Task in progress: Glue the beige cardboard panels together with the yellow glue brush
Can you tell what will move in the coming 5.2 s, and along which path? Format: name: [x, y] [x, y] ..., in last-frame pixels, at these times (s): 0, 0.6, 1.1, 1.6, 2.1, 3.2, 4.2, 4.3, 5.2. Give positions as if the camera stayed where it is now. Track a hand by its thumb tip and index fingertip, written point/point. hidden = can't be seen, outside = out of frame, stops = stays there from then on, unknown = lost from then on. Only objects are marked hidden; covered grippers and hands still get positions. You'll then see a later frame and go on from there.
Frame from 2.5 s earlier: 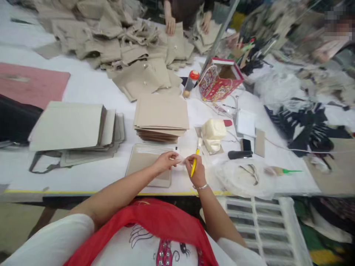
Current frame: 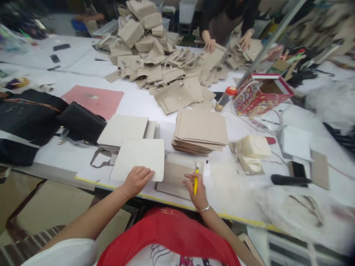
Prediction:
yellow glue brush: [196, 180] [209, 184] [252, 130] [198, 111] [242, 113] [188, 101] [298, 155] [287, 157] [222, 197]
light grey rounded panel: [139, 159] [182, 177] [178, 193] stops
beige cardboard panel: [202, 126] [202, 126] [202, 126] [202, 126] [202, 126] [202, 126] [209, 112] [209, 96] [188, 183]
left hand: [148, 176]/[155, 173] [182, 200]/[186, 194] [211, 160]/[217, 149] [208, 153]/[206, 138] [209, 149]/[207, 140] [212, 139]/[219, 132] [206, 128]/[208, 128] [196, 111]/[199, 109] [167, 177]/[167, 179]
right hand: [188, 182]/[192, 177] [203, 184]/[206, 180] [248, 125]/[237, 127] [193, 111]/[194, 115] [239, 110]/[236, 115] [184, 101]/[184, 107] [286, 148]/[286, 146] [271, 149]/[272, 147] [213, 192]/[216, 192]

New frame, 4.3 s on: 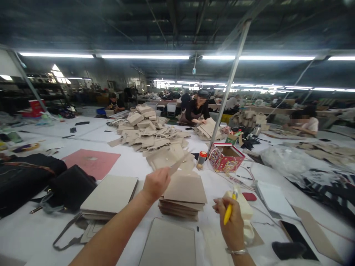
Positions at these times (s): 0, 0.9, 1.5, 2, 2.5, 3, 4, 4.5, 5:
yellow glue brush: [230, 208] outside [195, 265] [196, 265] [195, 265] [195, 261] [204, 255] [165, 223] [200, 239]
beige cardboard panel: [176, 165] [171, 258] [165, 246] [167, 246] [167, 245] [167, 245] [167, 248] stops
left hand: [167, 175]/[170, 173] [146, 251]/[146, 256] [147, 237]/[144, 244] [149, 235]/[144, 244] [150, 236]/[143, 244] [151, 236]/[145, 241] [158, 243]/[159, 232] outside/[171, 251] outside/[174, 253]
right hand: [218, 201]/[222, 200] outside [188, 259]/[191, 261] [189, 258]/[191, 260] [190, 259]/[191, 261] [188, 258]/[191, 258] [193, 250]/[201, 246] [162, 217]/[161, 221] [194, 234]/[194, 236]

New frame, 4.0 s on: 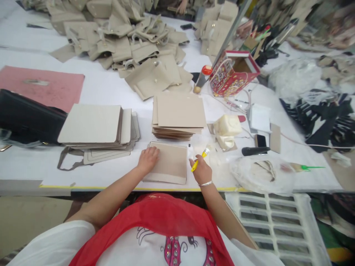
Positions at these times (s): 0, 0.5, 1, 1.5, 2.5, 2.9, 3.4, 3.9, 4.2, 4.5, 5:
yellow glue brush: [199, 161] [164, 145] [196, 152] [218, 160] [207, 170] [225, 158] [221, 172] [200, 166] [193, 164] [189, 158] [191, 163]
translucent white strip: hidden hidden hidden hidden hidden hidden hidden [180, 169] [171, 164] [174, 157] [176, 162]
left hand: [159, 158]/[159, 151] [168, 170]/[170, 161] [169, 170]/[173, 161] [169, 171]/[171, 161] [179, 176]/[181, 166] [181, 179]/[184, 171] [201, 164]/[201, 165] [169, 157]/[165, 159] [154, 158]/[151, 159] [160, 155]/[157, 154] [167, 154]/[164, 155]
right hand: [190, 160]/[196, 156] [160, 141]/[159, 143] [191, 150]/[190, 151] [213, 161]/[215, 158] [205, 171]/[204, 168] [224, 158]/[224, 156] [214, 167]/[211, 162] [191, 167]/[191, 161] [185, 165]/[188, 160] [181, 162]/[185, 156] [183, 168]/[187, 162]

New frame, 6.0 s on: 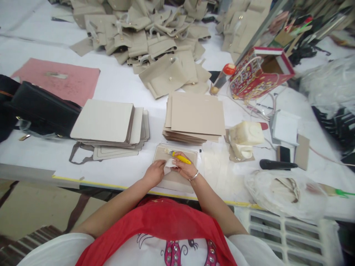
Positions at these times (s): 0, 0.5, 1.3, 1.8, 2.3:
yellow glue brush: [180, 157] [203, 169] [193, 170] [202, 160] [196, 155]
translucent white strip: [169, 166] [180, 171] [180, 172] [178, 155] [174, 153]
left hand: [163, 170]/[168, 165] [165, 166]/[166, 167] [176, 170]/[178, 170] [166, 154]/[163, 159] [161, 152]/[159, 158]
right hand: [174, 162]/[176, 156] [194, 175]/[198, 168] [183, 174]/[187, 167] [194, 159]/[198, 156] [190, 154]/[193, 152]

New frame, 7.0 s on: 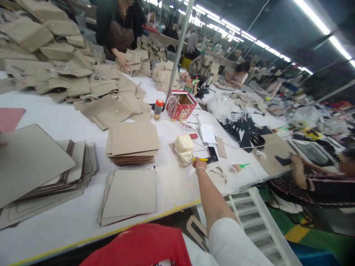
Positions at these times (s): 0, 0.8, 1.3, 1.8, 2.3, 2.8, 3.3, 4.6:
yellow glue brush: [201, 160] [170, 146] [134, 129] [122, 130] [131, 114] [123, 121] [133, 139] [166, 136]

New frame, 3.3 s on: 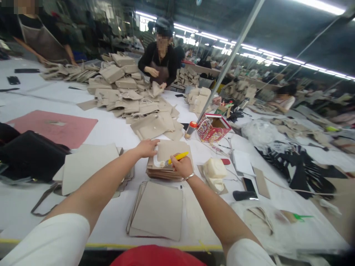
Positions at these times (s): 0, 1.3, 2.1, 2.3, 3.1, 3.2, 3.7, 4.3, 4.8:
yellow glue brush: [174, 159] [203, 160] [205, 147] [207, 146] [201, 209] [197, 211] [187, 203] [185, 204] [184, 203]
beige cardboard panel: [172, 155] [172, 155] [175, 147] [174, 144] [165, 208] [163, 210] [160, 205] stops
left hand: [156, 151]/[160, 141] [152, 175]/[161, 157] [153, 155]/[158, 145] [154, 145]/[155, 143] [145, 201]/[141, 204] [144, 205]/[140, 209] [143, 195]/[141, 199] stops
right hand: [173, 157]/[172, 161] [201, 160]/[200, 157] [200, 148]/[204, 145] [198, 149]/[203, 144] [192, 205]/[197, 203] [188, 208]/[192, 206] [181, 201]/[184, 199] stops

